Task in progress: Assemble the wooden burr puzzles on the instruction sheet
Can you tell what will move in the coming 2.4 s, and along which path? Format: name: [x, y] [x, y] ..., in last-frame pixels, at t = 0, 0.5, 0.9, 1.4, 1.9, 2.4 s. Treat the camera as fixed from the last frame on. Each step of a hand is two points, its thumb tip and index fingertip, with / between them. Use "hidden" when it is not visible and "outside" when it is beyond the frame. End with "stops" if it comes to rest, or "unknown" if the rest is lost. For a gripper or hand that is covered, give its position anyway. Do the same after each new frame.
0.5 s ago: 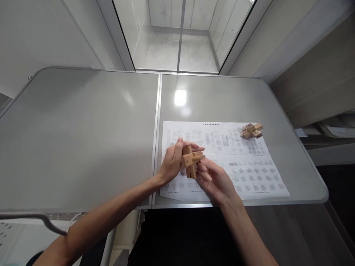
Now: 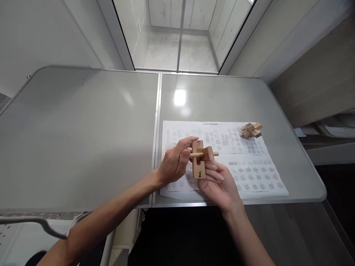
left hand: [187, 150]/[198, 140] [185, 153]/[197, 142] [189, 154]/[198, 142] [209, 188]/[207, 143] [206, 191]/[212, 144] [207, 187]/[214, 145]
right hand: [204, 160]/[214, 161] [201, 164]/[212, 164] [203, 163]/[211, 161] [205, 159]/[212, 167] [207, 160]/[213, 171] [210, 167]/[218, 180]

